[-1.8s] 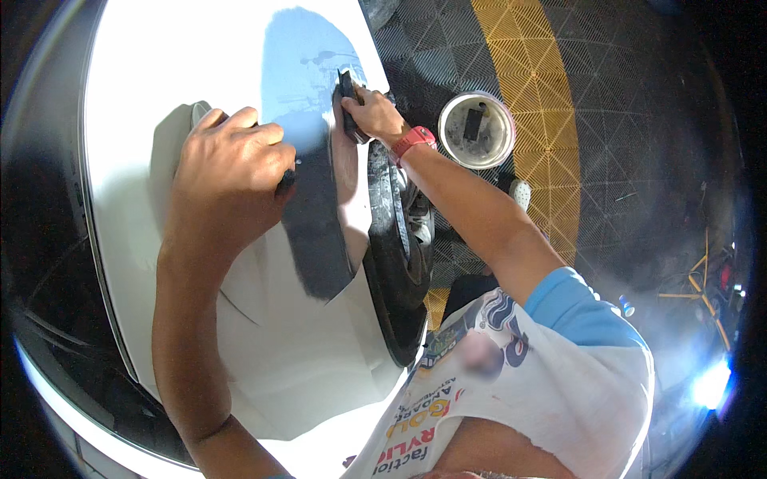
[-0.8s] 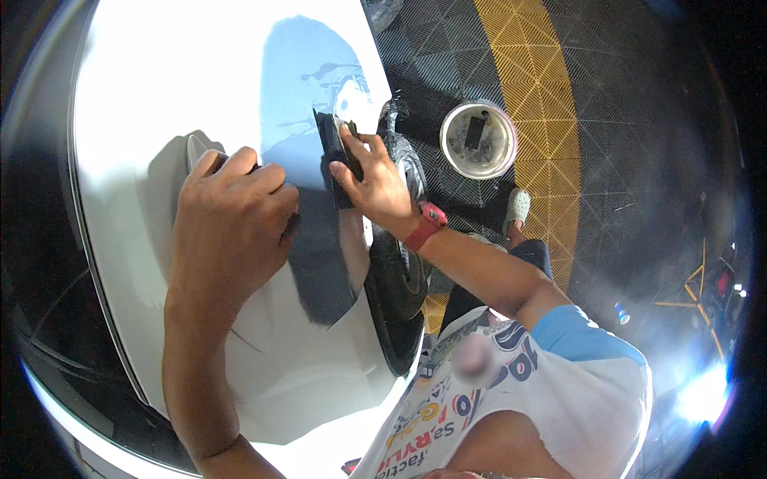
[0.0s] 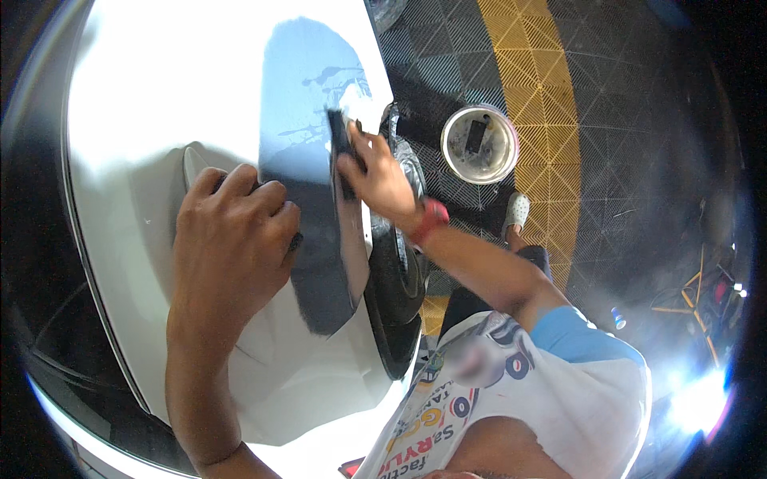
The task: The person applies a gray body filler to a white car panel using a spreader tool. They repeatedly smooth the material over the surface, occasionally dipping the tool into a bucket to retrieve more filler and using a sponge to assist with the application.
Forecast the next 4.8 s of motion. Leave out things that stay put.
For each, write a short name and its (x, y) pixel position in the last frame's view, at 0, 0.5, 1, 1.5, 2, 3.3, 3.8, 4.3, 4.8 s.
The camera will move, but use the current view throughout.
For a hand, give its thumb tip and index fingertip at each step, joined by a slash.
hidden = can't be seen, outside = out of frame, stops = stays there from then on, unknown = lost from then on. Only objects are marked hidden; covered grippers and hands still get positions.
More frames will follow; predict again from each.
sanding block wrapped in black sandpaper: (344, 151) (344, 144) (353, 155) (354, 208) (353, 241) (366, 280) (353, 295) (342, 234) (347, 187)
dark gray sponge cloth: (295, 242) (299, 244) (296, 238) (290, 239) (284, 225) (280, 210) (280, 210) (282, 207) (283, 213)
left hand: (287, 220)/(273, 226) (288, 223)/(274, 227) (289, 217)/(274, 222) (282, 217)/(269, 228) (280, 215)/(264, 213) (278, 205)/(264, 198) (278, 205)/(263, 199) (281, 202)/(267, 193) (281, 206)/(267, 201)
right hand: (344, 160)/(353, 126) (340, 154)/(350, 117) (352, 172)/(362, 134) (350, 223)/(363, 180) (353, 258)/(366, 217) (361, 289)/(371, 248) (357, 317)/(355, 283) (345, 258)/(348, 217) (346, 207)/(355, 165)

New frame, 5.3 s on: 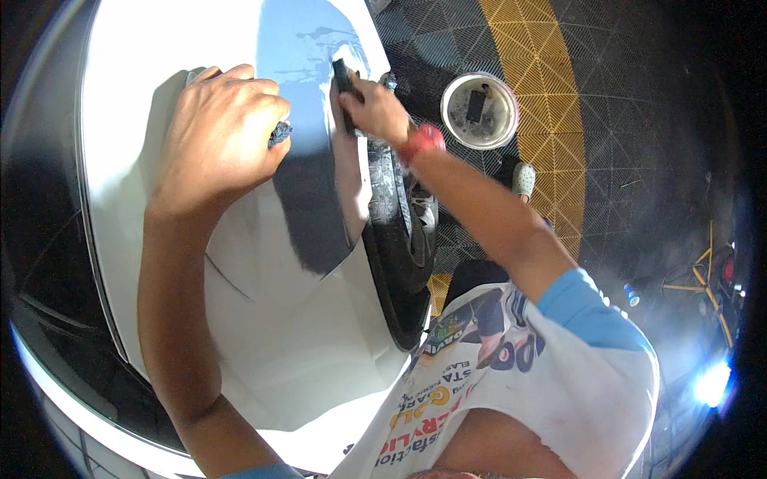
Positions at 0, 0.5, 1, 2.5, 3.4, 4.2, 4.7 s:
sanding block wrapped in black sandpaper: (346, 93) (343, 88) (327, 121) (350, 163) (360, 147) (338, 194) (333, 146)
dark gray sponge cloth: (279, 134) (281, 138) (280, 149) (278, 122) (284, 108) (281, 134) (286, 141)
left hand: (275, 128)/(263, 126) (276, 126)/(260, 129) (276, 136)/(263, 139) (273, 122)/(264, 110) (274, 106)/(270, 90) (275, 127)/(264, 123) (280, 131)/(267, 133)
right hand: (344, 100)/(352, 79) (336, 86)/(348, 67) (323, 131)/(334, 95) (349, 180)/(357, 139) (360, 158)/(366, 124) (342, 214)/(339, 164) (341, 179)/(343, 129)

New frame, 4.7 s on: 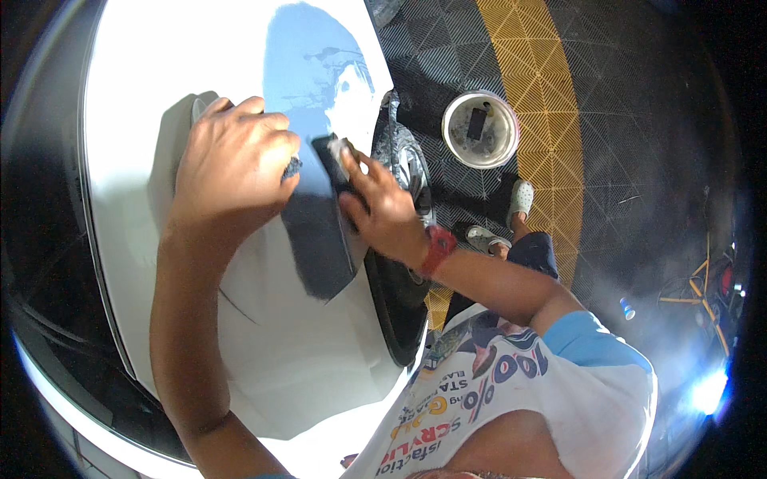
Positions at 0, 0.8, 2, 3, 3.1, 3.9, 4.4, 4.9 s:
sanding block wrapped in black sandpaper: (337, 168) (337, 148) (310, 117) (306, 122) (303, 130) (296, 127) (323, 118) (293, 111)
dark gray sponge cloth: (291, 168) (295, 183) (265, 106) (271, 112) (267, 120) (257, 115) (286, 102) (255, 101)
left hand: (285, 157)/(273, 159) (282, 175)/(273, 172) (275, 119)/(289, 67) (274, 108)/(281, 77) (263, 118)/(269, 85) (259, 103)/(281, 70) (258, 103)/(275, 76) (250, 102)/(285, 56)
right hand: (344, 201)/(347, 151) (339, 173)/(344, 127) (405, 83)/(351, 71) (316, 120)/(343, 97) (306, 136)/(335, 109) (336, 160)/(358, 131) (332, 103)/(353, 93) (330, 269)/(357, 211)

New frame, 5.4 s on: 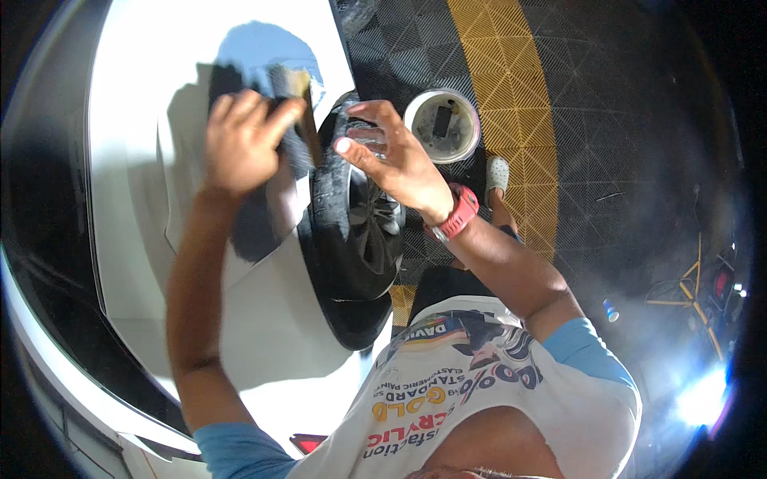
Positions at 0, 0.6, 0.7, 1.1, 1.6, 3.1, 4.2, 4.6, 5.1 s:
sanding block wrapped in black sandpaper: (298, 113) (456, 152) (458, 144) (453, 133) (451, 123) (289, 206) (270, 178) (281, 142) (288, 150)
dark gray sponge cloth: (345, 139) (426, 160) (433, 155) (439, 136) (432, 130) (171, 147) (174, 147) (178, 143) (177, 153)
left hand: (272, 125)/(295, 103) (438, 155)/(422, 147) (441, 145)/(428, 144) (439, 144)/(438, 127) (436, 132)/(428, 124) (173, 154)/(169, 117) (173, 154)/(173, 119) stops
right hand: (338, 152)/(354, 117) (450, 149)/(458, 158) (450, 143)/(461, 148) (449, 133)/(461, 132) (448, 116)/(450, 123) (290, 217)/(289, 182) (276, 187)/(284, 164) (283, 153)/(291, 131) (293, 156)/(298, 129)

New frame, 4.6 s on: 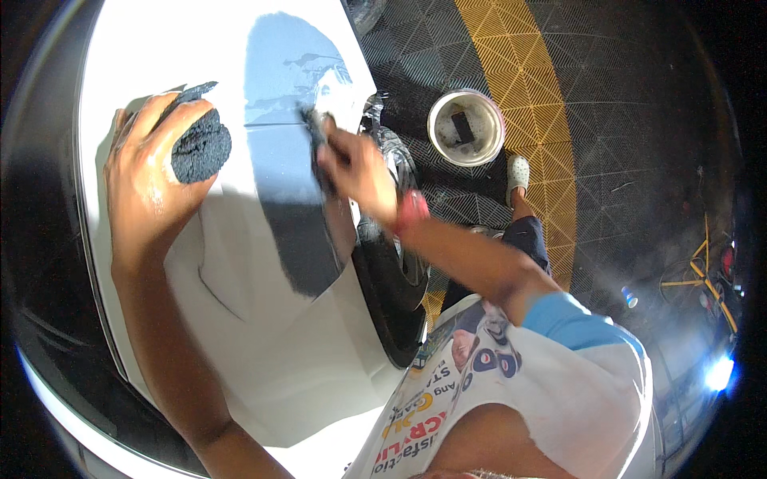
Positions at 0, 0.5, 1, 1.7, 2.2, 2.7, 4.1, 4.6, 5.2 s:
sanding block wrapped in black sandpaper: (321, 144) (328, 153) (328, 125) (334, 107) (337, 144) (343, 158) (336, 90) (352, 105) (345, 125)
right hand: (326, 157)/(332, 131) (334, 160)/(337, 129) (329, 127)/(338, 103) (332, 114)/(341, 95) (334, 151)/(343, 127) (337, 150)/(345, 124) (342, 111)/(342, 84) (350, 109)/(356, 92) (342, 122)/(353, 109)

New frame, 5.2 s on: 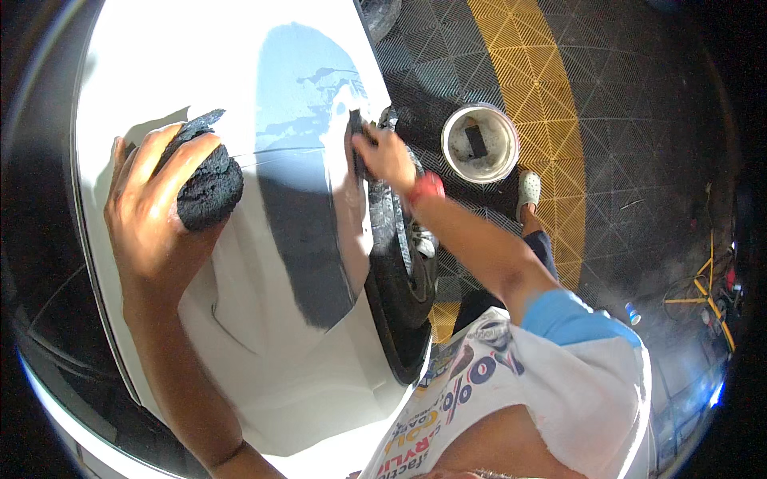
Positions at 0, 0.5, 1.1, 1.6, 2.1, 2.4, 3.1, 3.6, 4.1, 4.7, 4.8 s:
sanding block wrapped in black sandpaper: (358, 141) (346, 168) (330, 152) (349, 189) (369, 171) (357, 286) (370, 212) (365, 248) (349, 247) (345, 218) (360, 155)
dark gray sponge cloth: (209, 184) (208, 181) (207, 171) (207, 160) (218, 129) (210, 144) (223, 132) (213, 148) (207, 159) (206, 155) (208, 145)
left hand: (207, 184)/(203, 134) (203, 194)/(204, 140) (199, 182)/(201, 128) (209, 171)/(206, 121) (210, 159)/(214, 100) (201, 165)/(208, 113) (217, 143)/(222, 97) (200, 166)/(202, 119) (208, 164)/(207, 120) (195, 167)/(201, 114) (198, 162)/(206, 108)
right hand: (356, 138)/(368, 124) (339, 182)/(353, 157) (326, 153)/(339, 121) (345, 201)/(356, 165) (357, 187)/(368, 157) (357, 298)/(362, 258) (366, 234)/(378, 199) (358, 267)/(368, 228) (353, 264)/(358, 222) (345, 232)/(352, 189) (348, 168)/(358, 143)

